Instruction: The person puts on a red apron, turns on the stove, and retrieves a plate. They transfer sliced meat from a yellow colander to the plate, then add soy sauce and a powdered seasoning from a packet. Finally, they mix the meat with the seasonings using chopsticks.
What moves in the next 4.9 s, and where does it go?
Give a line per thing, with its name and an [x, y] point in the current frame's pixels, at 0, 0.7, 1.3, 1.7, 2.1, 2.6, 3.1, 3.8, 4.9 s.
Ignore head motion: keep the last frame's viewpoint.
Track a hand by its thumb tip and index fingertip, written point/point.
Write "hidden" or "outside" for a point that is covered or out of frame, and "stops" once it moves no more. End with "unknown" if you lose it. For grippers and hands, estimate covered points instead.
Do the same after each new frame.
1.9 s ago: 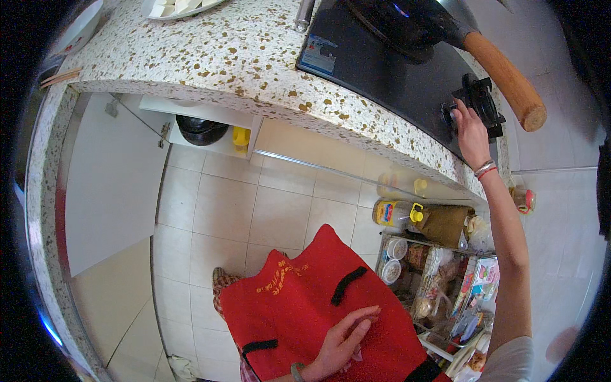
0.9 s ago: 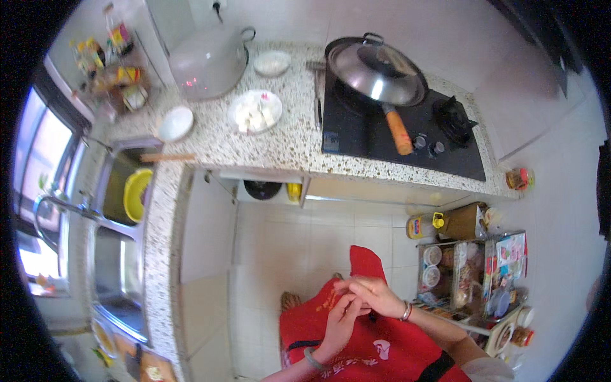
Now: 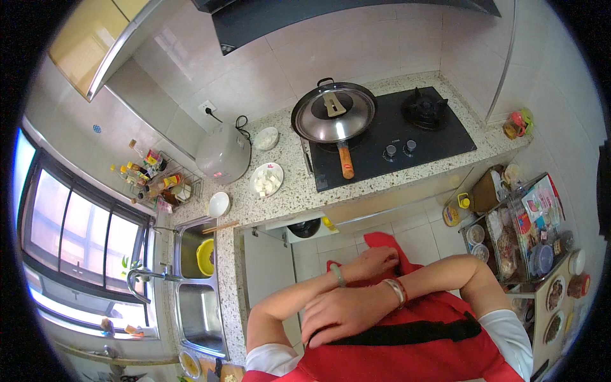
left hand: [394, 262]/[394, 259] [416, 242]/[423, 238] [383, 243]/[387, 237] [410, 240]/[410, 240] [436, 230]/[438, 235] [481, 252]/[486, 248] [462, 273]/[465, 279] [445, 292]/[447, 295] [442, 333]/[441, 332]
right hand: [317, 345]/[310, 340] outside [375, 221]/[369, 226] [419, 230]/[415, 234] [452, 228]/[445, 230] [466, 205]/[462, 208] [449, 206]/[452, 203] [479, 249]/[476, 250] [477, 242]/[473, 243]

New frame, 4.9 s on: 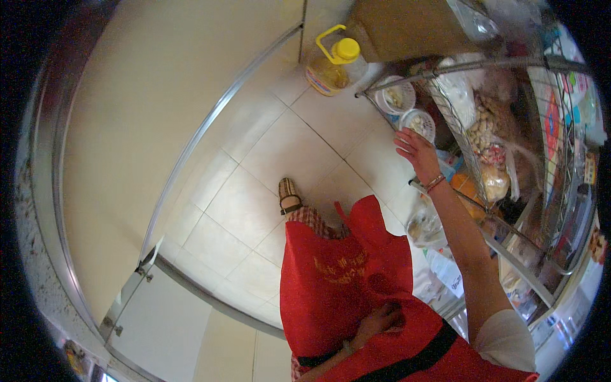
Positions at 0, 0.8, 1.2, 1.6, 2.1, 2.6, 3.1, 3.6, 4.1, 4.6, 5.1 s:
left hand: [397, 321]/[397, 308] [389, 270]/[390, 257] [385, 231]/[387, 219] [381, 220]/[383, 209] [374, 249]/[377, 239] [382, 230]/[378, 215] [339, 311]/[333, 297] [357, 372]/[360, 353] outside outside outside
right hand: [415, 132]/[404, 129] [431, 108]/[435, 104] [442, 102]/[447, 101] [438, 100]/[443, 99] [443, 103]/[447, 103] [356, 179]/[354, 170] [330, 310]/[332, 292] [349, 351]/[351, 338] [384, 369]/[384, 355] outside outside

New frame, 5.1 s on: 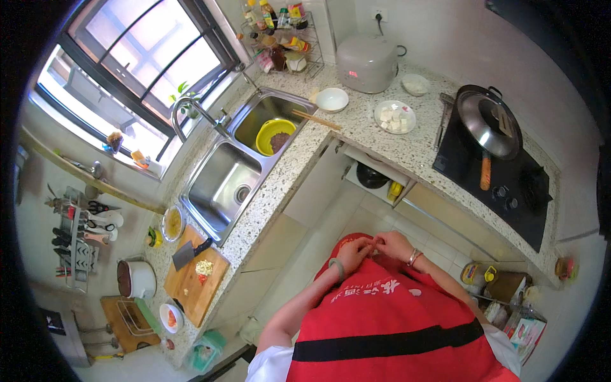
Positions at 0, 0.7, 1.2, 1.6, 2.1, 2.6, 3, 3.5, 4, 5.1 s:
left hand: [371, 247]/[372, 245] [333, 194]/[334, 192] [332, 190]/[336, 193] [380, 202]/[382, 205] [445, 226]/[443, 224] [460, 228]/[453, 229] [455, 236]/[451, 238] [435, 256]/[434, 258] [450, 261]/[449, 266] [438, 262]/[437, 262]
right hand: [375, 245]/[376, 243] [323, 142]/[323, 143] [371, 168]/[366, 175] [473, 240]/[466, 235] [499, 255]/[491, 246] [496, 251]/[484, 244] [490, 261]/[477, 259] [497, 259]/[490, 263] [496, 253]/[496, 256] [505, 275]/[507, 263]

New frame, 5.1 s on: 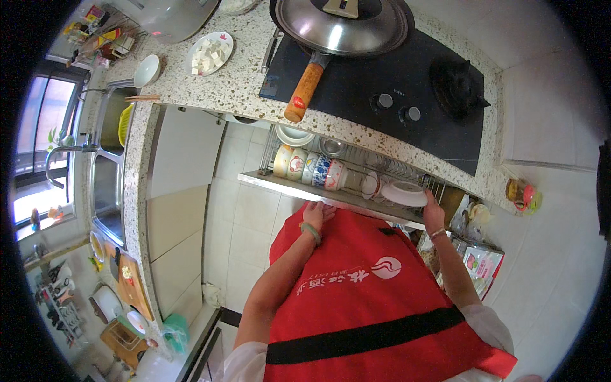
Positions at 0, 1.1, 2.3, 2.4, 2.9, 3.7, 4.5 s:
white plate with red flowers: [405, 194] [351, 171] [136, 189] [134, 187] [128, 182] [123, 181] [105, 198]
yellow colander: [126, 125] [126, 125] [126, 125] [126, 125] [148, 122] [125, 125] [74, 197]
sliced raw meat: [139, 126] [139, 126] [139, 126] [139, 126] [156, 123] [137, 127] hidden
left hand: [321, 201]/[322, 200] [322, 149]/[332, 145] [132, 208]/[136, 206] [131, 207]/[135, 205] [124, 201]/[129, 201] [120, 200]/[124, 199] [95, 207]/[101, 203]
right hand: [427, 203]/[427, 188] [375, 180]/[370, 189] [135, 126]/[135, 130] [137, 127]/[137, 130] [160, 111]/[166, 98] [141, 117]/[143, 119] [87, 170]/[71, 169]

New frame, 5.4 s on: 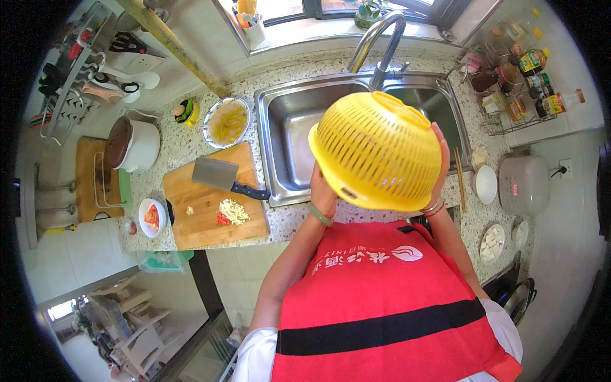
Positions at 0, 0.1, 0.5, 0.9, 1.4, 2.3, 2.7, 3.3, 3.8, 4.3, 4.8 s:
white plate with red flowers: [339, 180] [338, 180] [350, 162] [319, 168] [236, 176] [187, 191] [187, 193] [187, 188] [188, 189] [190, 186] [204, 194]
yellow colander: [377, 151] [377, 146] [413, 115] [411, 123] [346, 128] [327, 120] [339, 116] [332, 143] [392, 127] [417, 132] [410, 131]
sliced raw meat: hidden hidden [352, 160] [321, 166] [239, 176] [188, 189] [187, 191] [188, 187] [190, 187] [191, 185] [206, 193]
left hand: [328, 163]/[329, 152] [326, 163]/[329, 153] [322, 168]/[326, 161] [291, 182]/[297, 174] [220, 200]/[225, 189] [181, 205]/[189, 196] [188, 209]/[194, 205] [191, 213]/[197, 209] [194, 204]/[197, 199] [201, 202]/[192, 196] [210, 220]/[202, 213]
right hand: [428, 149]/[426, 125] [433, 144]/[427, 123] [421, 155]/[415, 145] [419, 159]/[416, 150] [364, 155]/[357, 154] [360, 123]/[360, 101] [361, 134]/[367, 113] [350, 154]/[352, 161] [404, 156]/[399, 158] [425, 144]/[414, 143] [271, 201]/[263, 186]

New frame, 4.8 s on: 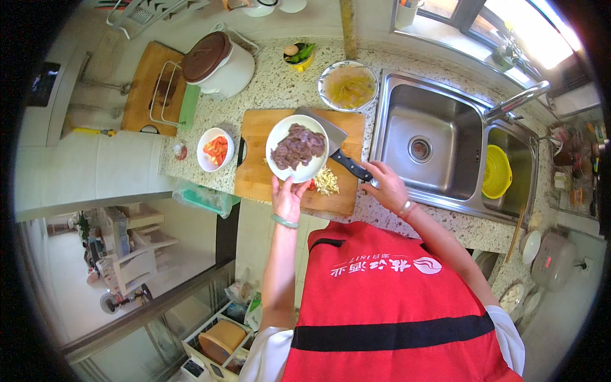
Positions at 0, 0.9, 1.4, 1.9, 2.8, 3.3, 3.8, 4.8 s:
white plate with red flowers: [297, 148] [318, 176] [292, 127] [284, 131] [273, 127] stops
sliced raw meat: [298, 148] [318, 175] [293, 127] [285, 130] [276, 125] stops
left hand: [292, 177]/[283, 166] [298, 192]/[297, 177] [282, 164]/[282, 153] [270, 173]/[276, 163] [288, 163]/[290, 159] [372, 186]/[377, 162] [527, 228]/[538, 210] [577, 232]/[585, 213]
right hand: [367, 184]/[365, 166] [356, 169]/[353, 177] [323, 139]/[319, 143] [312, 141]/[313, 144] [337, 165]/[334, 167] [404, 187]/[395, 182] [555, 223]/[551, 214] unknown

